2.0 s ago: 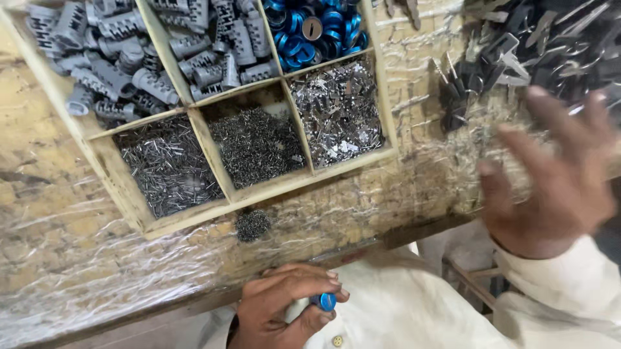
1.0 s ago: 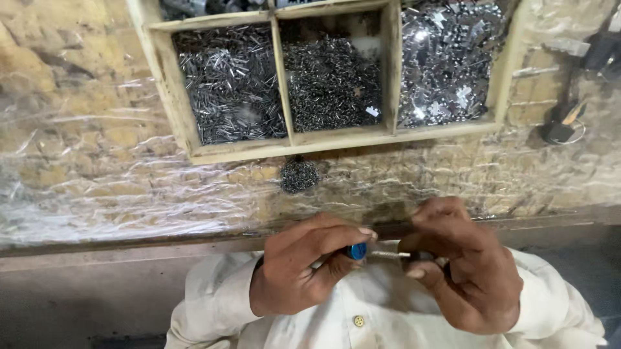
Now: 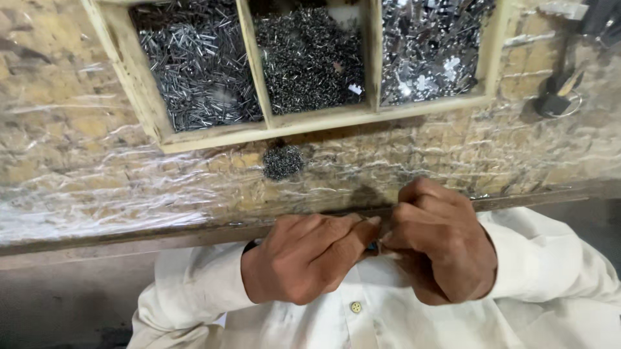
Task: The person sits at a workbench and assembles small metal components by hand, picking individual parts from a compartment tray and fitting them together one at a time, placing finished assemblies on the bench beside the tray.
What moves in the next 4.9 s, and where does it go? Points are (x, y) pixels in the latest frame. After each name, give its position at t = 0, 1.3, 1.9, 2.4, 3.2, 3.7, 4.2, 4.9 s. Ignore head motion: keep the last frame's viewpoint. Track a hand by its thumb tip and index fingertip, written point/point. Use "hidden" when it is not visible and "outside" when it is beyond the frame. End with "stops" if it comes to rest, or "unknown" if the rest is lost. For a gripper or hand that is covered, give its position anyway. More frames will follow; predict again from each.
grey lock cylinder with blue cap: (371, 249) (533, 126) stops
black-headed keys on ring: (386, 248) (549, 90) stops
tiny metal plate: hidden hidden hidden (335, 277) (343, 272) (339, 253) (363, 234) (336, 256)
left hand: (354, 240)/(362, 223) (372, 287)/(365, 246) (370, 278)/(368, 245) (347, 274)/(337, 267) (338, 274)/(343, 272) (328, 247)/(327, 242) (357, 237)/(350, 230) (339, 246)/(333, 241)
right hand: (396, 247)/(399, 244) (402, 247)/(409, 254) (413, 244)/(403, 231) (402, 196)/(388, 170) (405, 202)/(411, 182) (384, 181)/(390, 173) (389, 238)/(388, 230) (321, 204)/(300, 180)

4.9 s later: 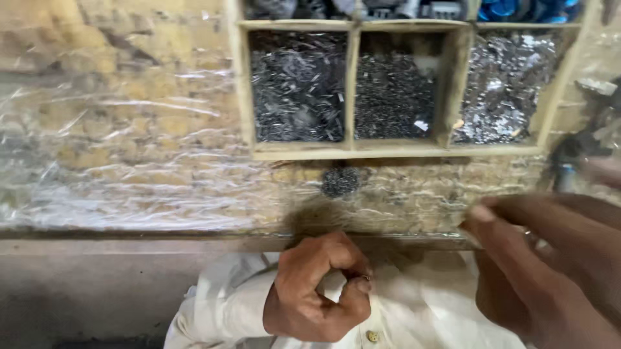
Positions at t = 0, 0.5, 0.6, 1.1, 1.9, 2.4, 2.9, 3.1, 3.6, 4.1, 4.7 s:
grey slotted lock cylinder: hidden hidden hidden hidden hidden hidden hidden outside (404, 275) (408, 283) hidden
tiny metal plate: (367, 278) (387, 254) (388, 249) (382, 249) (401, 259) (395, 265) (391, 250) (397, 250) (373, 279) (401, 277) hidden
left hand: (369, 269)/(366, 264) (379, 256)/(381, 248) (377, 253)/(379, 245) (370, 249)/(377, 245) (396, 263)/(394, 254) (384, 257)/(386, 252) (382, 249)/(387, 242) (386, 251)/(391, 243) (376, 273)/(377, 270) (389, 288)/(382, 283) (423, 286)/(424, 274)
right hand: (375, 226)/(363, 202) (355, 146)/(345, 131) (355, 142)/(357, 134) (414, 253)/(424, 247) (415, 259)/(423, 255) (409, 263)/(422, 250) outside (419, 6)/outside (422, 264)/(419, 245) (425, 277)/(424, 253) (404, 271)/(418, 253)

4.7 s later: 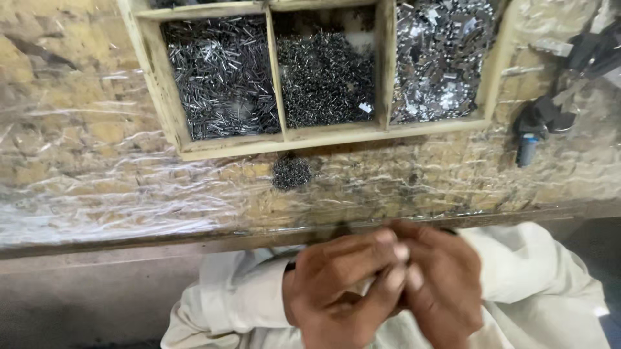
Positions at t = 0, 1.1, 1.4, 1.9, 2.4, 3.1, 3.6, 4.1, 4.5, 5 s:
grey slotted lock cylinder: hidden (336, 230) (345, 227) (342, 240) (351, 247) (364, 256) (334, 258) (467, 165) (510, 118) (510, 118)
blue lock cap: hidden (395, 238) (388, 229) (356, 239) (359, 275) (374, 259) (341, 256) (479, 173) (523, 125) (523, 125)
black-headed keys on ring: hidden hidden hidden hidden hidden hidden (391, 256) (499, 188) (536, 136) (536, 136)
left hand: (392, 271)/(387, 259) (342, 241)/(341, 232) (350, 233)/(342, 229) (350, 228)/(346, 218) (344, 276)/(342, 249) (365, 271)/(360, 247) (355, 253)/(347, 231) (364, 269)/(339, 214) (370, 278)/(357, 233) (344, 274)/(341, 262)
right hand: (372, 257)/(380, 238) (412, 244)/(403, 221) (408, 240)/(387, 217) (377, 249)/(385, 223) (369, 272)/(379, 267) (556, 140)/(578, 125) (405, 253)/(410, 244) (433, 238)/(440, 215) (401, 210)/(414, 194) (428, 208)/(428, 199)

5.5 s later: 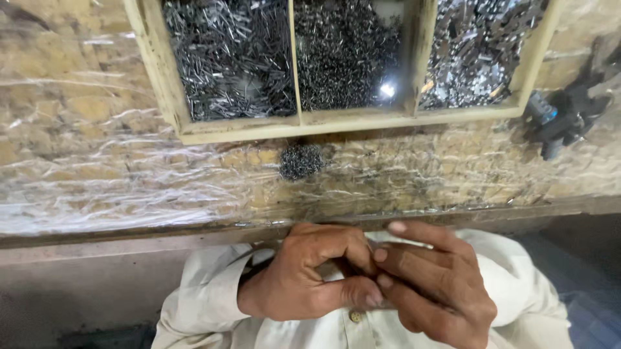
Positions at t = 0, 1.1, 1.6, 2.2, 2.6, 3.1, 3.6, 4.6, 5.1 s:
tiny metal plate: hidden hidden (333, 256) (333, 254) (361, 251) (374, 245) (344, 258) (382, 221) (366, 225)
left hand: (378, 296)/(373, 269) (327, 262)/(328, 260) (326, 246)/(329, 241) (330, 248)/(331, 242) (346, 250)/(345, 241) (364, 250)/(363, 243) (340, 252)/(335, 245) (362, 233)/(355, 223) (338, 233)/(344, 225)
right hand: (403, 278)/(402, 269) (380, 194)/(386, 183) (380, 191)/(391, 186) (377, 193)/(374, 172) (386, 254)/(391, 244) (402, 238)/(402, 237) (387, 222)/(371, 189) (337, 108)/(314, 87) (381, 233)/(382, 234)

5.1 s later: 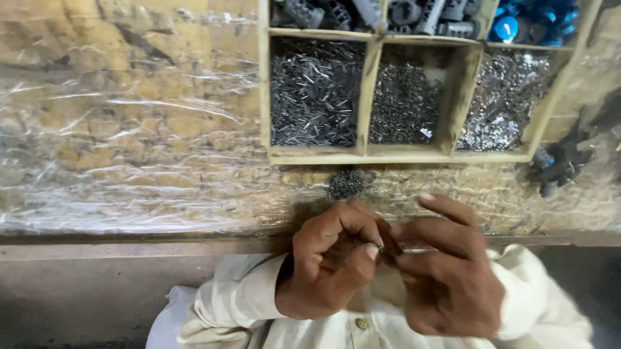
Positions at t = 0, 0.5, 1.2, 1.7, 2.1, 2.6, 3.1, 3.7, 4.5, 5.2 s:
grey slotted lock cylinder: hidden hidden hidden hidden hidden hidden (393, 246) (396, 285) (391, 271) (387, 255)
tiny metal plate: (378, 248) (391, 250) (389, 252) (376, 241) (395, 246) (392, 239) (379, 271) (396, 279) hidden hidden
left hand: (366, 252)/(370, 246) (385, 253)/(385, 247) (385, 253)/(385, 246) (372, 244)/(376, 239) (386, 249)/(389, 241) (382, 242)/(385, 234) (372, 273)/(374, 270) (385, 286)/(377, 276) (403, 275)/(405, 249) (383, 265)/(392, 255)
right hand: (406, 254)/(411, 254) (383, 287)/(411, 256) (405, 243)/(413, 243) (450, 93)/(453, 68) (449, 20)/(447, 6) (413, 24)/(409, 11) (403, 260)/(408, 243) (411, 274)/(404, 260) (416, 261)/(427, 250) (465, 216)/(449, 191)

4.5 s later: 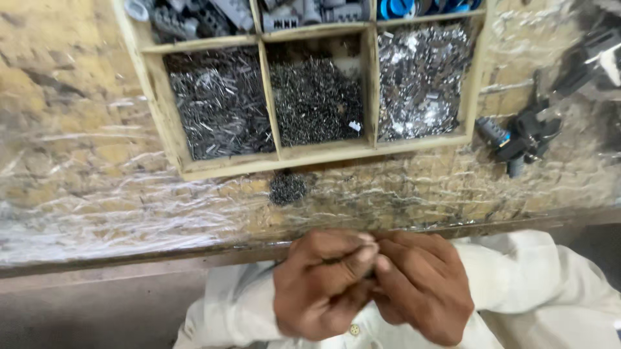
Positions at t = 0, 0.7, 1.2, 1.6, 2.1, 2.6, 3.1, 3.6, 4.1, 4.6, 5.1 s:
grey lock cylinder with blue cap: (514, 167) (514, 167) (514, 167) (514, 167) (514, 167) (514, 167) (404, 194) (398, 212) (489, 281) hidden hidden
black-headed keys on ring: (537, 126) (537, 126) (537, 126) (537, 126) (537, 126) (482, 172) (437, 210) (407, 249) (467, 245) hidden hidden
grey slotted lock cylinder: (371, 269) (356, 254) (337, 233) (355, 252) (345, 261) (336, 268) (351, 252) (346, 262) (398, 201) hidden hidden
blue lock cap: hidden (405, 228) (384, 238) (367, 253) (354, 286) (347, 271) (361, 253) (352, 262) (427, 211) hidden hidden
left hand: (372, 273)/(367, 246) (355, 264)/(359, 254) (343, 236)/(337, 234) (348, 242)/(345, 233) (349, 285)/(349, 253) (348, 277)/(348, 255) (361, 256)/(360, 235) (355, 262)/(349, 245) (365, 293)/(320, 210) (363, 278)/(339, 211) (366, 276)/(347, 240)
right hand: (374, 259)/(381, 246) (425, 205)/(402, 181) (413, 246)/(394, 221) (380, 263)/(386, 233) (380, 289)/(395, 281) (513, 156)/(523, 120) (455, 229)/(453, 195) (412, 275)/(382, 245) (452, 250)/(434, 207) (465, 152)/(438, 121) (475, 135)/(479, 127)

